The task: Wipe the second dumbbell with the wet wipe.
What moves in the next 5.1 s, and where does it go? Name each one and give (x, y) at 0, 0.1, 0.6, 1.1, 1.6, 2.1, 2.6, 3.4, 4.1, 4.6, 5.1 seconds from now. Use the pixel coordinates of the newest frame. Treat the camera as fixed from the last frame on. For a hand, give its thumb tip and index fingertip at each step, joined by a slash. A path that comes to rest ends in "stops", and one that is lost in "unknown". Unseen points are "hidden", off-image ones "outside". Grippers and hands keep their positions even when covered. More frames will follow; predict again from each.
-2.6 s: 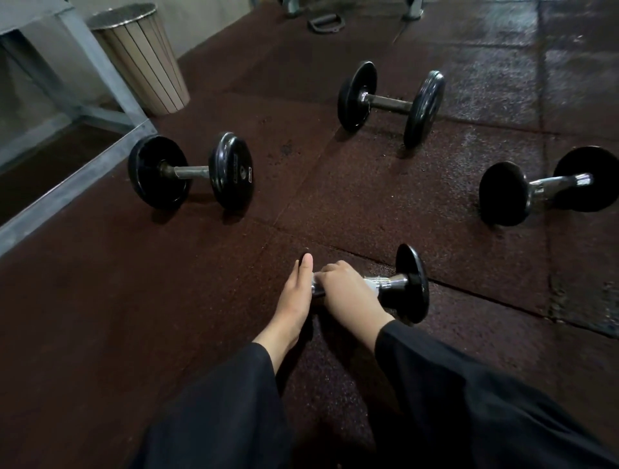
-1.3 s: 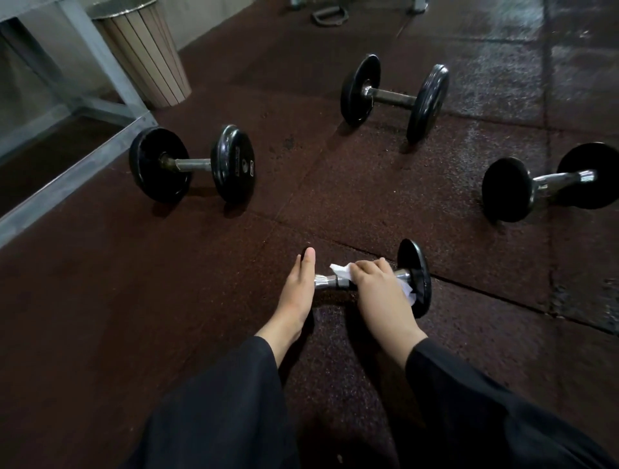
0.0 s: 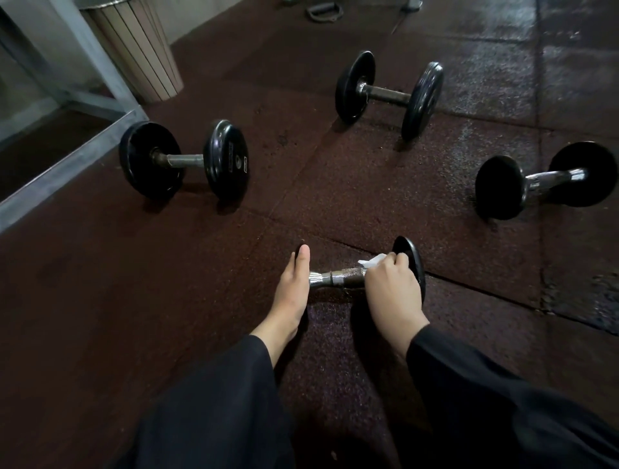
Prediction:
white wet wipe: (374, 263) (373, 262) (381, 265) (353, 280) (318, 285) (318, 289) (319, 285) (317, 274) (315, 264) (354, 262) (369, 265)
left hand: (306, 245)/(300, 247) (306, 246)/(300, 247) (306, 244)/(301, 247) (308, 240)/(305, 247) (307, 239)/(314, 246) (306, 243)/(311, 248) (304, 243)/(306, 251) (308, 240)/(306, 250) (305, 245)/(306, 254) (305, 242)/(301, 247) (306, 244)/(302, 247)
right hand: (384, 290)/(389, 294) (386, 264)/(383, 259) (389, 304)/(387, 311) (364, 259)/(359, 258) (317, 261)/(311, 265) (320, 277)/(315, 275) (321, 301)/(321, 304) (321, 264)/(316, 264) (317, 277)/(309, 265) (367, 265)/(353, 263) (384, 299)/(378, 295)

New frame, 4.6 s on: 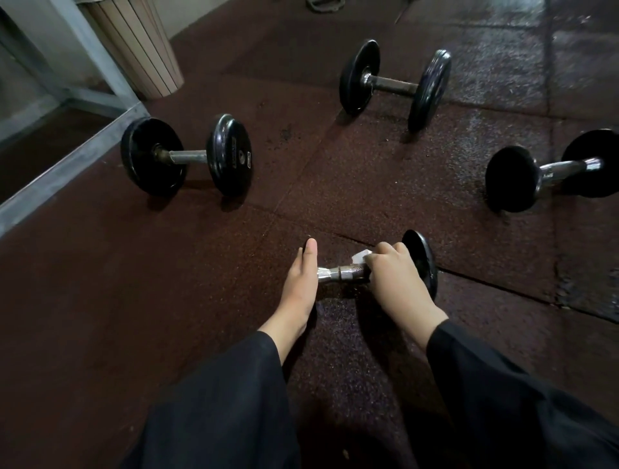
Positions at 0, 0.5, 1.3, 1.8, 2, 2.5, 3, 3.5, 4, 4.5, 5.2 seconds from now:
white wet wipe: (363, 257) (379, 261) (392, 252) (388, 247) (379, 252) (331, 280) (328, 279) (325, 277) (323, 275) (332, 267) (332, 281)
small black dumbbell with chrome handle: (364, 272) (363, 273) (363, 275) (363, 271) (356, 281) (354, 274) stops
left hand: (313, 238)/(308, 243) (313, 240)/(309, 243) (323, 252)/(303, 244) (318, 274)/(308, 243) (313, 286)/(313, 292) (306, 240)/(309, 264) (304, 245)/(306, 249) (304, 246)/(301, 251) stops
right hand: (376, 261)/(361, 259) (394, 295)/(388, 291) (394, 276)/(393, 274) (400, 303)/(397, 293) (394, 294)/(385, 280) (340, 258)/(329, 257) (319, 266)/(316, 270) (317, 276)/(308, 273) (331, 316)/(316, 287) (331, 295)/(328, 289) (338, 287)/(314, 256)

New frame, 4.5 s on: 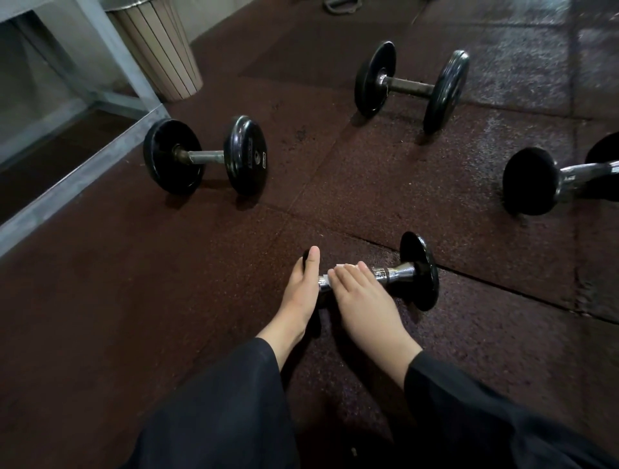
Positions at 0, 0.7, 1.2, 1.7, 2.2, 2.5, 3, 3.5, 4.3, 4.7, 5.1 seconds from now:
white wet wipe: (343, 267) (343, 280) (344, 273) (353, 273) (372, 269) (394, 256) (398, 255) (371, 271) (331, 295) (323, 280) (325, 276)
left hand: (315, 247)/(313, 249) (315, 245)/(313, 248) (315, 245)/(314, 248) (315, 247)/(313, 248) (316, 245)/(315, 248) (315, 246)/(313, 248) (314, 244)/(313, 248) (315, 244)/(313, 248) (314, 243)/(326, 257) (314, 243)/(321, 251) (315, 246)/(319, 249)
right hand: (342, 294)/(340, 288) (350, 286)/(326, 255) (356, 292)/(354, 280) (374, 298)/(367, 284) (385, 291)/(387, 287) (398, 289)/(396, 296) (405, 283)/(403, 276) (386, 266)/(383, 262) (331, 271)/(325, 261) (326, 270)/(319, 273) (319, 269)/(318, 270)

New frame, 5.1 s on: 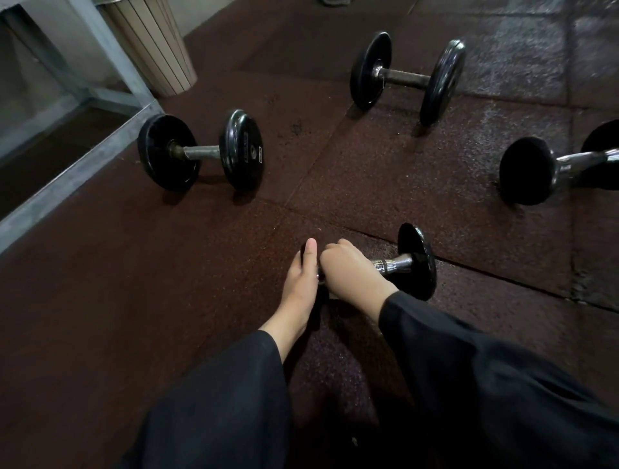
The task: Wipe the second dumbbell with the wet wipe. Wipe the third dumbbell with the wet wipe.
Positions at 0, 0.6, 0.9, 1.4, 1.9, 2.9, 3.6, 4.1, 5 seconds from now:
white wet wipe: (324, 269) (327, 261) (328, 269) (331, 260) (335, 262) (386, 250) (392, 246) (525, 184) hidden
left hand: (313, 239)/(317, 243) (313, 238)/(317, 242) (311, 236)/(318, 241) (312, 240)/(310, 241) (313, 240)/(314, 241) (311, 237)/(309, 241) (310, 238)/(307, 240) (317, 234)/(296, 241) unknown
right hand: (317, 262)/(316, 263) (329, 299)/(318, 278) (339, 304)/(327, 280) (337, 283)/(329, 276) (346, 297)/(335, 278) (395, 301)/(394, 275) (391, 271)/(391, 264) (386, 261)/(389, 256) unknown

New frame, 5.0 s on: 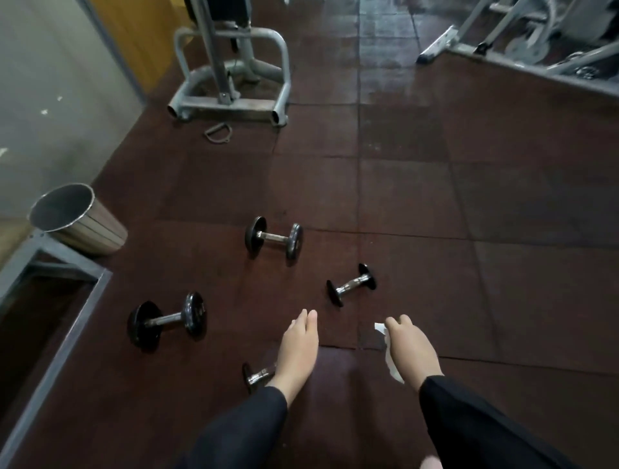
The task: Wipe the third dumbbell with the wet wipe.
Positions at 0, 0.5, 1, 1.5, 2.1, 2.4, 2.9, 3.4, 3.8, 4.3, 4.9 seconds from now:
white wet wipe: (389, 352) (472, 313) (419, 269) (372, 273) (340, 291) (338, 289) (341, 291) (337, 291) (334, 285) (341, 291) (343, 290)
left hand: (311, 311)/(305, 305) (392, 276)/(386, 280) (361, 247)/(361, 260) (345, 268)/(342, 275) (332, 282)/(322, 281) stops
right hand: (394, 342)/(388, 336) (473, 296)/(466, 296) (418, 259)/(416, 262) (379, 268)/(374, 267) (343, 292)/(341, 292) (342, 290)/(338, 294) (347, 292)/(342, 292) (339, 287)/(338, 290) (347, 298)/(337, 289) (341, 288)/(337, 289) (354, 291)/(342, 283)

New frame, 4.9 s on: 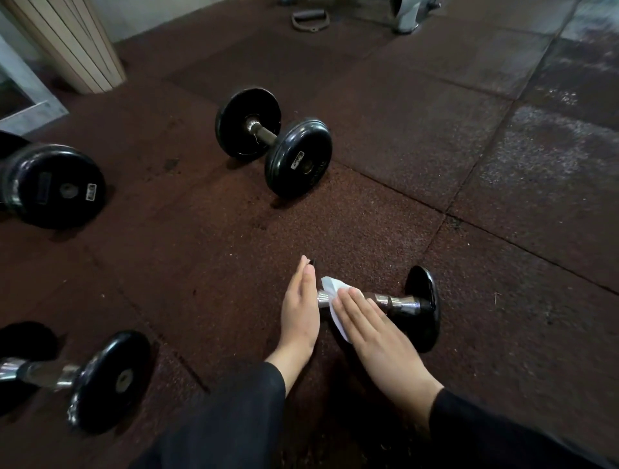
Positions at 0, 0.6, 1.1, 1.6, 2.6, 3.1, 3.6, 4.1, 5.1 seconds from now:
white wet wipe: (335, 300) (349, 297) (366, 295) (400, 285) (351, 307) (340, 313) (324, 283) (326, 295) (367, 285)
right hand: (359, 317)/(341, 282) (366, 305)/(363, 316) (379, 312)/(377, 297) (398, 314)/(408, 313) (335, 274)/(336, 275) (323, 279)/(322, 280) (328, 310)/(324, 317) (334, 314)/(333, 312) (375, 282)/(367, 273)

